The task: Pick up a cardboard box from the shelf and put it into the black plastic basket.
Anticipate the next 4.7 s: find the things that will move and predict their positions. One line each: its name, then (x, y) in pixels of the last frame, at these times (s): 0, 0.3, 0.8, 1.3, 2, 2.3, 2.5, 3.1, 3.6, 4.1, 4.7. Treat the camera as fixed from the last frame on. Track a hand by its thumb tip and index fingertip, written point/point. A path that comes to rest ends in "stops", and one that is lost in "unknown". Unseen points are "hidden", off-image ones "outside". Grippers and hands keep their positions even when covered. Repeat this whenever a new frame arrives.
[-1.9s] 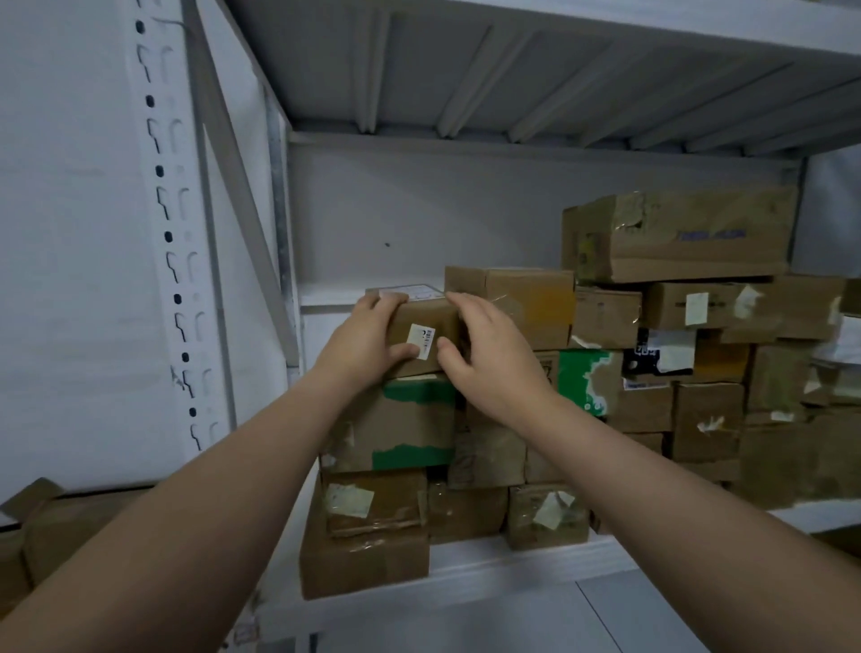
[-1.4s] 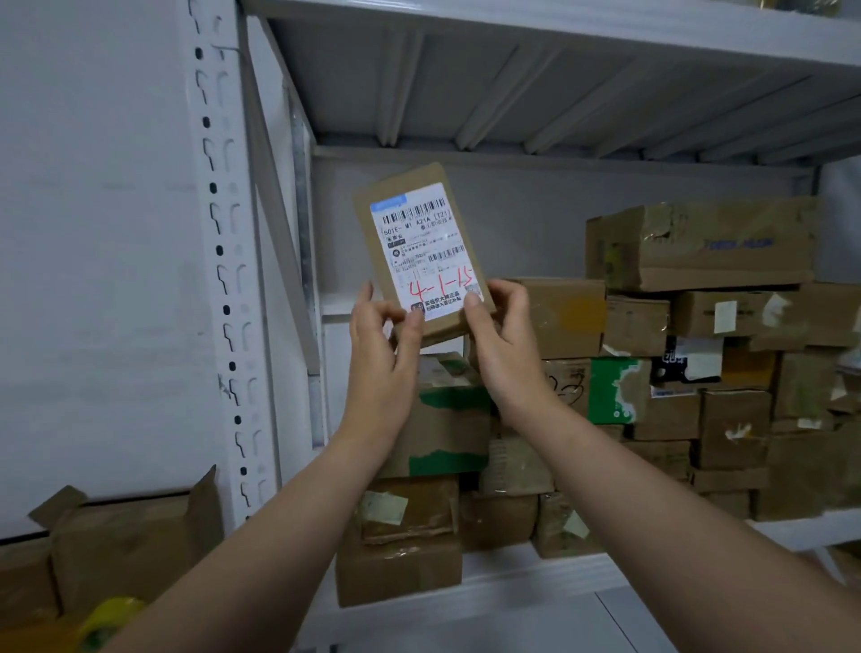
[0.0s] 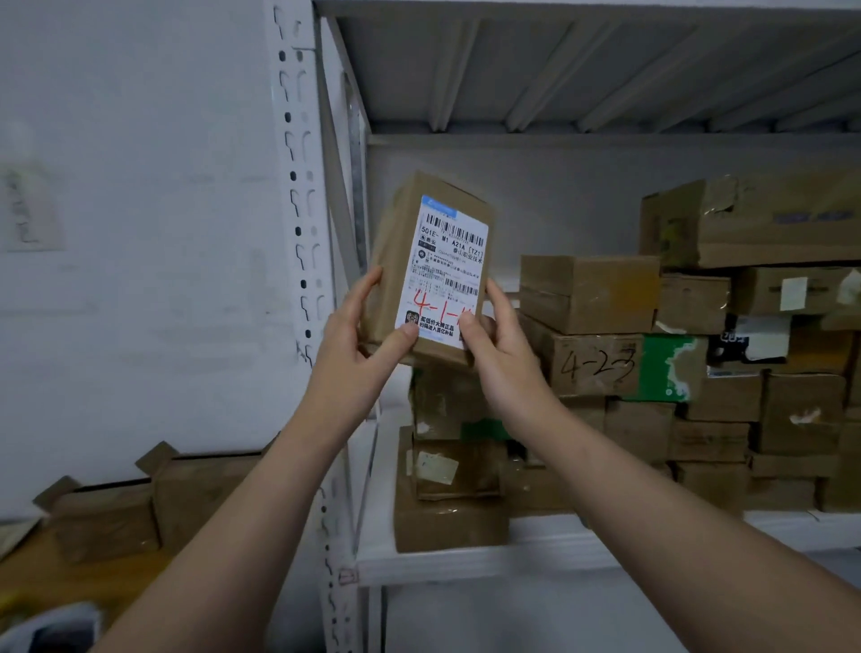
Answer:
small cardboard box with red handwriting on its label: (430, 269) (377, 356) (468, 272) (614, 191) (618, 216) (618, 216) (618, 216) (618, 216) (618, 216) hidden hidden
cardboard box with green tape and 032 label: (455, 407) (455, 407) (455, 407) (455, 407) (455, 407) (480, 374) (477, 369) (463, 363) (465, 421) (496, 608) outside
left hand: (419, 320)/(384, 262) (367, 411)/(326, 355) (461, 317)/(420, 276) (593, 209)/(567, 151) (454, 337)/(440, 322) (452, 362)/(446, 361) (441, 386)/(425, 380) (424, 422)/(387, 373) (423, 475)/(377, 425) outside/(419, 572) outside
right hand: (460, 317)/(475, 272) (419, 384)/(429, 344) (475, 304)/(513, 256) (631, 201)/(672, 141) (524, 342)/(523, 303) (503, 374)/(510, 348) (514, 389)/(515, 357) (495, 434)/(530, 363) (502, 497)/(539, 413) outside/(606, 593) outside

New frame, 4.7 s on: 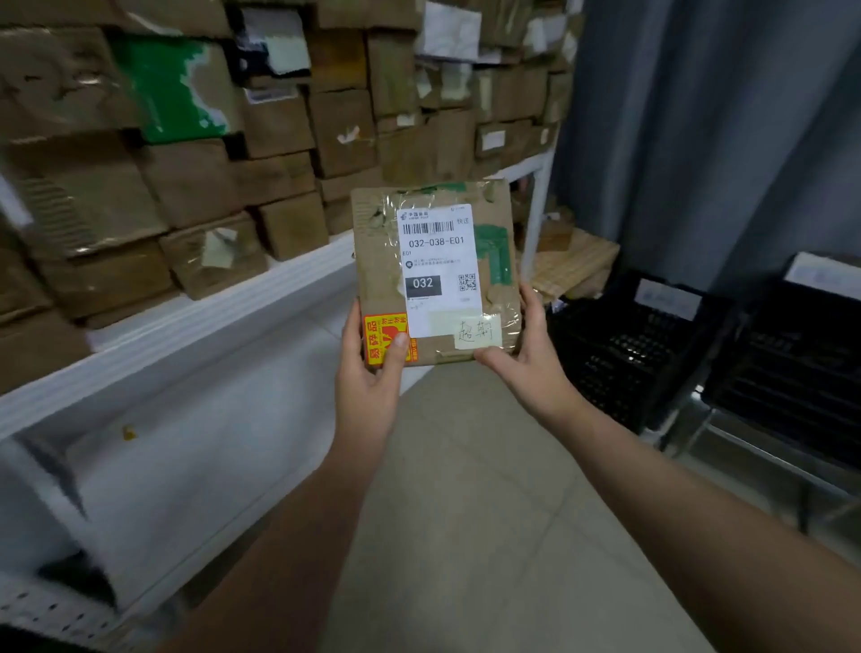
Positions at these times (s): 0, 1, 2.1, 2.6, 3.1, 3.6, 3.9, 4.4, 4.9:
cardboard box with green tape and 032 label: (436, 275) (604, 217) (643, 299) (629, 327) stops
left hand: (404, 334)/(373, 292) (578, 216)/(568, 200) (628, 301)/(630, 288) (605, 328)/(618, 320) (612, 329)/(620, 322) (634, 274)/(639, 267) (629, 242)/(624, 233) (566, 190)/(550, 172) (341, 233)/(307, 209)
right hand: (466, 347)/(505, 275) (607, 242)/(637, 223) (647, 303)/(667, 299) (633, 333)/(651, 332) (635, 337)/(652, 331) (658, 277)/(664, 276) (666, 242)/(668, 239) (588, 180)/(581, 171) (368, 209)/(354, 194)

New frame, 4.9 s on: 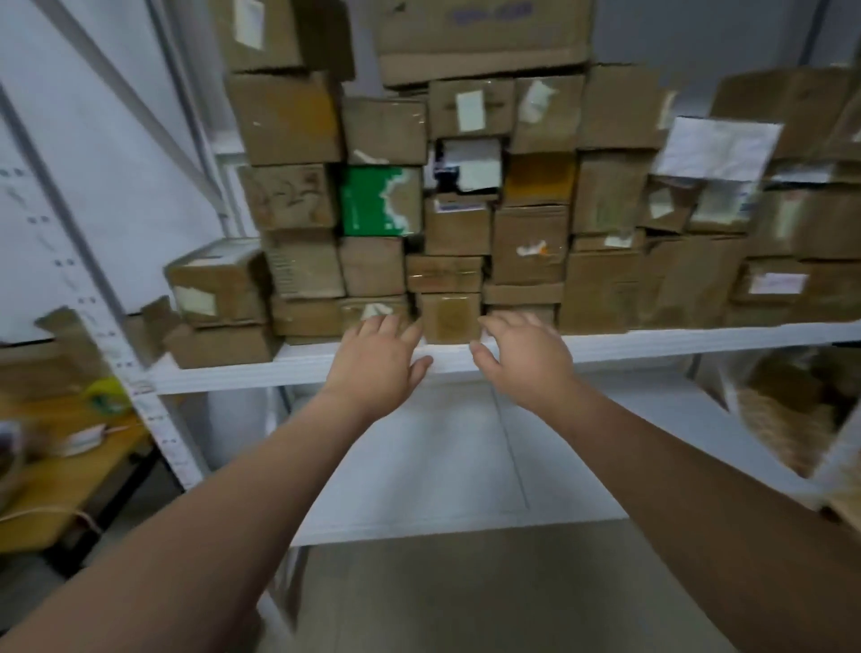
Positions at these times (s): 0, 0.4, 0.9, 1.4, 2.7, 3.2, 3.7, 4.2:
cardboard box with 122 label: (218, 281) (218, 281) (218, 281) (191, 255) (117, 282) (187, 352) (558, 467) outside
left hand: (429, 353)/(418, 319) (248, 333)/(239, 300) (207, 306)/(191, 245) (169, 305)/(179, 293) (91, 315)/(104, 299) (172, 377)/(168, 363) (515, 462)/(508, 454) outside
right hand: (472, 338)/(478, 316) (290, 318)/(299, 293) (227, 291)/(236, 264) (209, 280)/(233, 259) (168, 307)/(179, 275) (239, 380)/(252, 345) (637, 540)/(668, 500) outside

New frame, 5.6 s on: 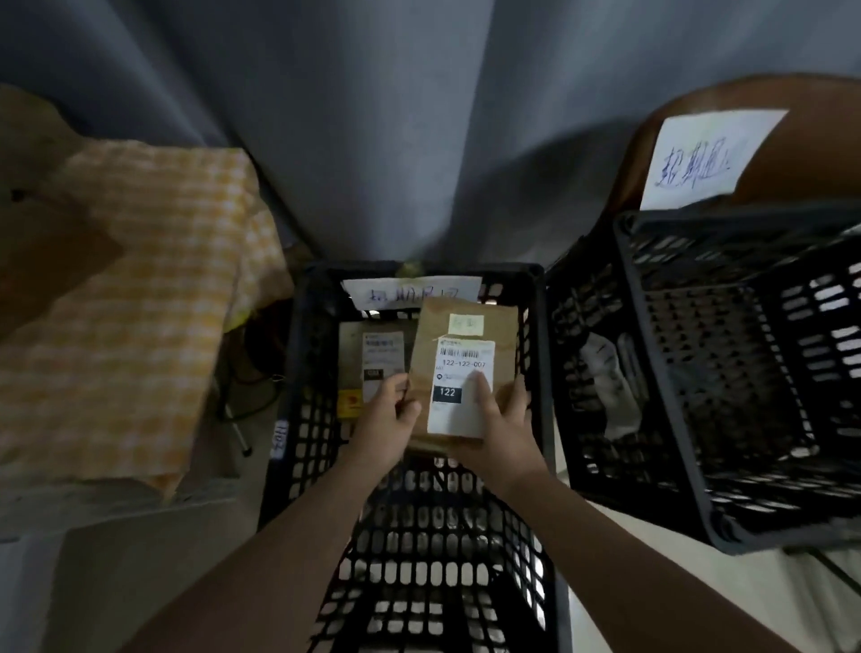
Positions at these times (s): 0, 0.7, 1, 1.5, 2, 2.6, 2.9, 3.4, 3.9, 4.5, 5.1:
cardboard box with 122 label: (461, 373) (459, 369) (466, 364) (453, 358) stops
left hand: (418, 399)/(412, 371) (406, 401)/(416, 376) (400, 408)/(413, 384) (393, 419)/(398, 398) (361, 451)/(354, 388) unknown
right hand: (443, 442)/(478, 366) (473, 423)/(459, 374) (472, 420)/(464, 369) (459, 424)/(458, 378) (462, 436)/(464, 376) unknown

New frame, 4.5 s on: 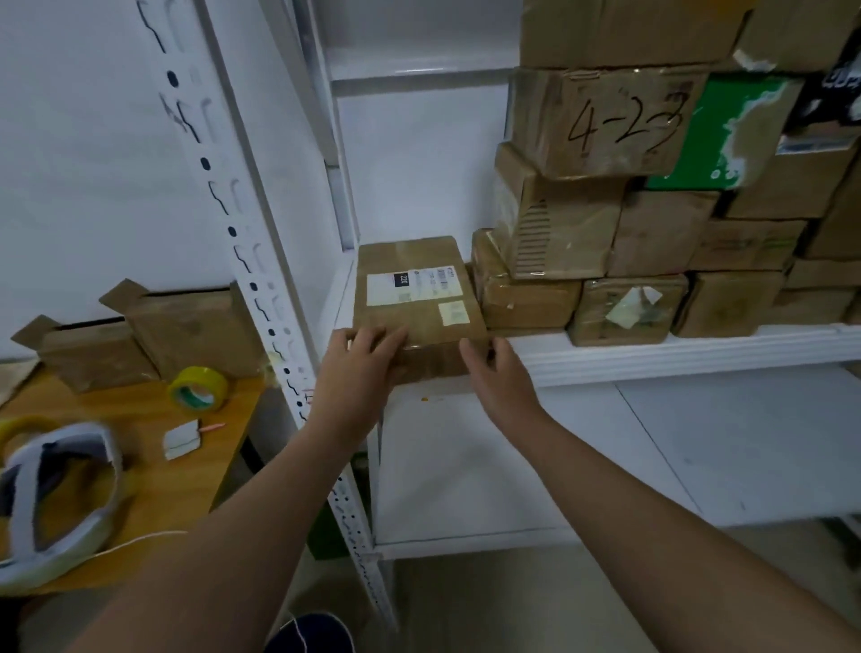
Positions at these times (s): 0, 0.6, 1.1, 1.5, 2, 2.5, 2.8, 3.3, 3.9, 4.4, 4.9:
long flat cardboard box with 220 label: (416, 303) (441, 342) (547, 387) (584, 406) (815, 498) outside outside outside outside outside outside
left hand: (401, 369)/(400, 331) (441, 376)/(412, 313) (503, 370)/(396, 312) (523, 390)/(423, 333) (686, 468)/(607, 373) outside outside outside outside outside outside
right hand: (460, 337)/(468, 343) (527, 359)/(571, 313) (695, 356)/(732, 322) (681, 438)/(786, 357) outside outside outside outside outside outside outside

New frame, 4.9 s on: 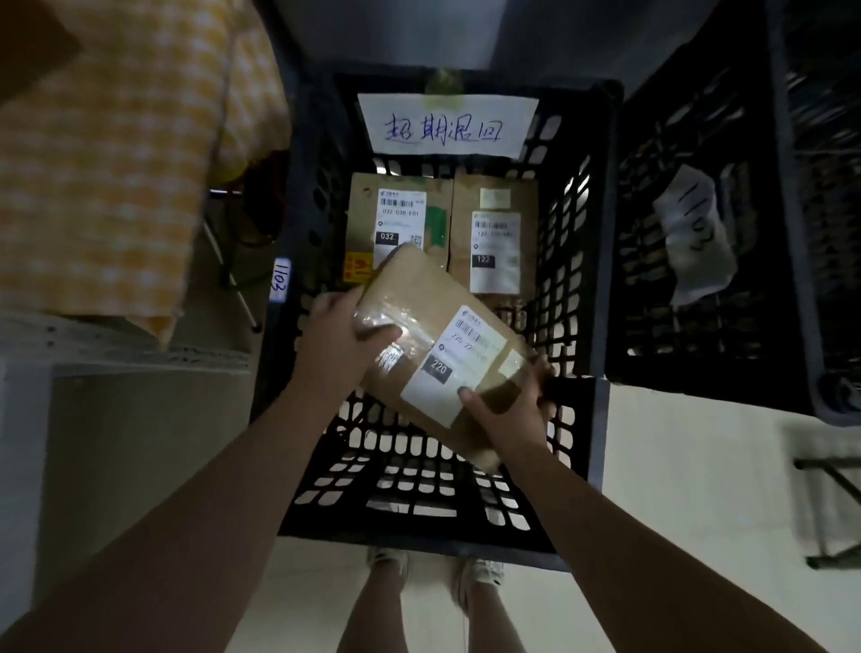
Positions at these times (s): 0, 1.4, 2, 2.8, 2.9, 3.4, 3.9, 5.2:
long flat cardboard box with 220 label: (444, 355) (465, 386) (469, 385) outside outside hidden hidden hidden
left hand: (396, 327)/(360, 276) (433, 389)/(425, 357) (418, 375)/(412, 342) unknown
right hand: (459, 393)/(539, 352) (477, 406)/(483, 355) (468, 411)/(484, 356) unknown

